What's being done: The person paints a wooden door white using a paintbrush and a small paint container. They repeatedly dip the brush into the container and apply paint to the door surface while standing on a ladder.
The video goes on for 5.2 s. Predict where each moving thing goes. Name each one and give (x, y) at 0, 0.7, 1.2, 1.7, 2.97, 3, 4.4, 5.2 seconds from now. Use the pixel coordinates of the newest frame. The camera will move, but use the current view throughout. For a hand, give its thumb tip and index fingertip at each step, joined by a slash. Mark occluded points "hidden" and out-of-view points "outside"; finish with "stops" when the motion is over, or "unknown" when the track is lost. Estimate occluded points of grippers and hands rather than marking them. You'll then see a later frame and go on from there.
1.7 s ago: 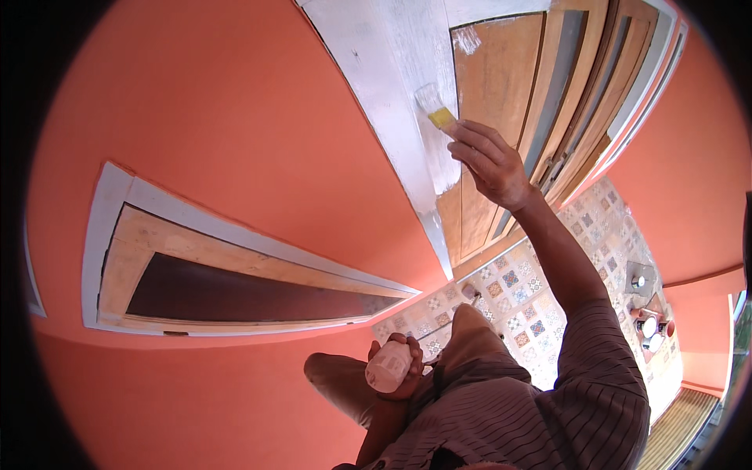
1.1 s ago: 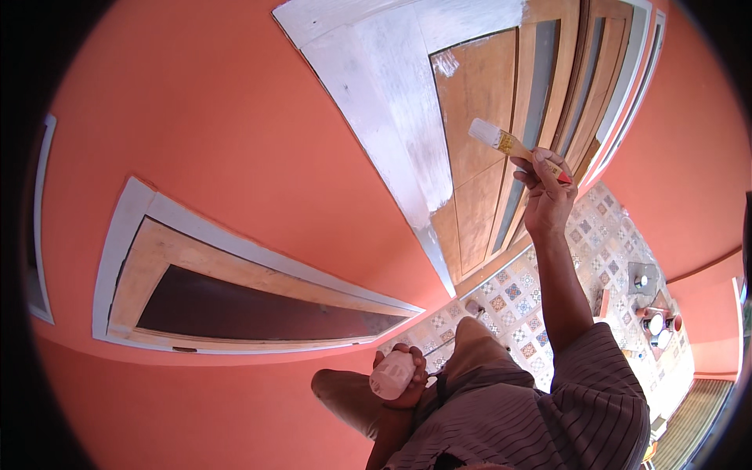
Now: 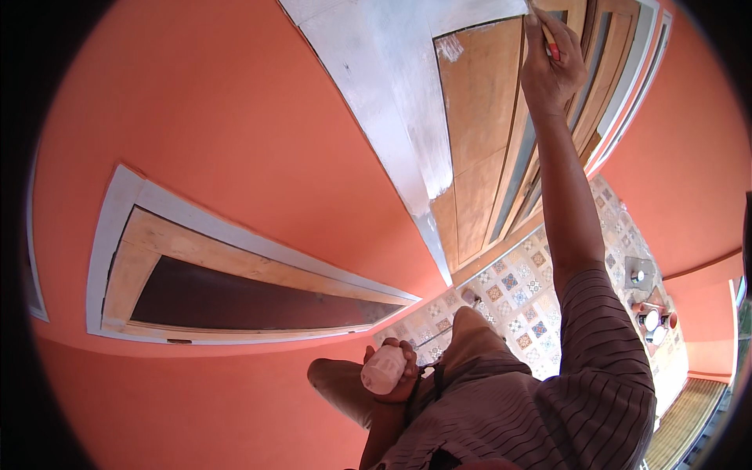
wooden paintbrush with red tip: (538, 19) (457, 32) (455, 34) (575, 20) (557, 20) (557, 20) (566, 24) (591, 31)
small plastic paint container: (384, 369) (389, 368) (390, 367) (386, 373) (393, 366) (394, 366) (410, 359) (406, 361)
left hand: (365, 347)/(394, 343) (369, 346)/(399, 343) (370, 345)/(401, 342) (368, 349)/(396, 346) (375, 343)/(407, 341) (376, 342)/(408, 340) (395, 333)/(429, 330) (391, 334)/(424, 332)
right hand: (521, 23)/(527, 13) (468, 41)/(472, 28) (467, 42)/(468, 27) (570, 16)/(570, 10) (568, 22)/(565, 18) (569, 19)/(566, 16) (577, 28)/(573, 22) (579, 23)/(580, 22)

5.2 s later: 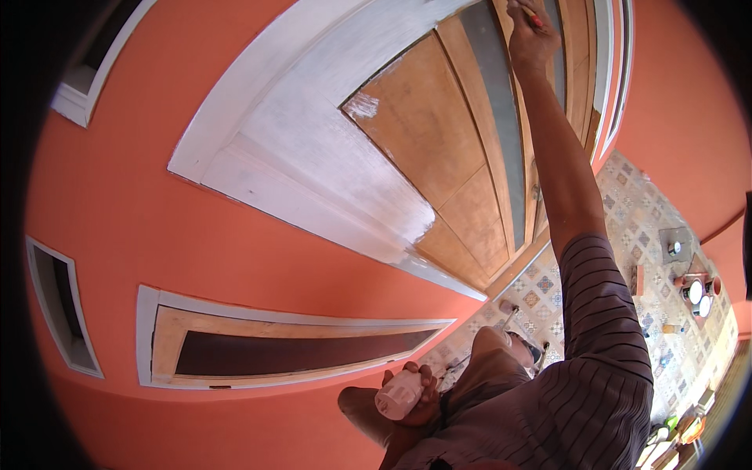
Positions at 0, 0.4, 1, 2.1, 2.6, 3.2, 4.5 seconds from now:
wooden paintbrush with red tip: (524, 8) (448, 45) (444, 63) (370, 389) (362, 389) (368, 385) (429, 338)
small plastic paint container: (399, 395) (398, 394) (398, 394) (394, 366) (383, 370) (385, 369) (397, 362)
left hand: (386, 371)/(413, 368) (385, 371)/(413, 370) (383, 373)/(410, 370) (368, 358)/(385, 353) (357, 365)/(373, 356) (356, 365)/(374, 355) (371, 353)/(392, 348)
right hand: (507, 5)/(509, 4) (437, 48)/(444, 41) (449, 63)/(451, 53) (371, 386)/(367, 379) (362, 389)/(357, 382) (365, 381)/(366, 376) (443, 310)/(423, 333)

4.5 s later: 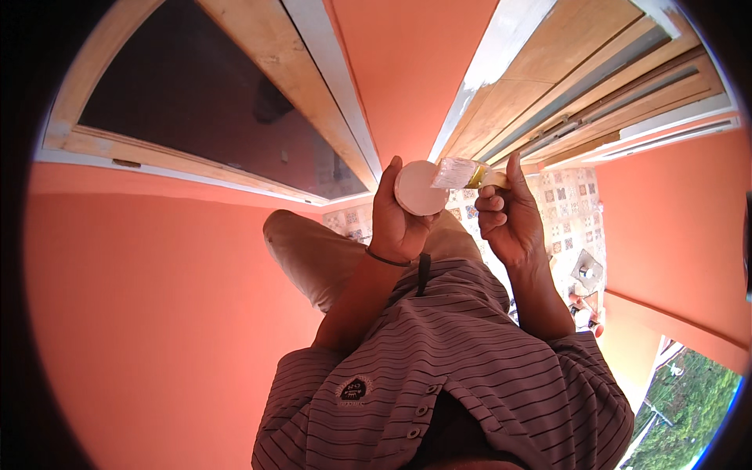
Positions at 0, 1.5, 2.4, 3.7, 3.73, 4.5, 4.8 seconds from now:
wooden paintbrush with red tip: (488, 177) hidden (692, 63) (668, 35) (672, 39) (673, 46) (682, 69)
small plastic paint container: (421, 188) (421, 216) (415, 212) (414, 218) stops
left hand: (388, 163)/(425, 168) (408, 183)/(449, 195) (401, 179)/(442, 189) (401, 184)/(442, 196) stops

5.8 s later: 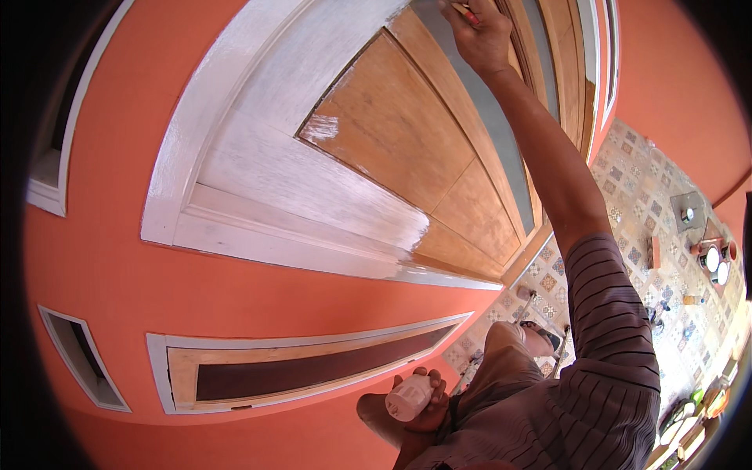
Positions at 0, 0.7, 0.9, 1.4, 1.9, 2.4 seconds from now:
wooden paintbrush with red tip: (461, 8) (434, 35) (473, 2) (467, 30) (419, 48) (442, 122)
right hand: outside (439, 36)/(444, 28) (470, 2)/outside (471, 28)/(473, 28) (421, 47)/(426, 40) (449, 126)/(455, 116)

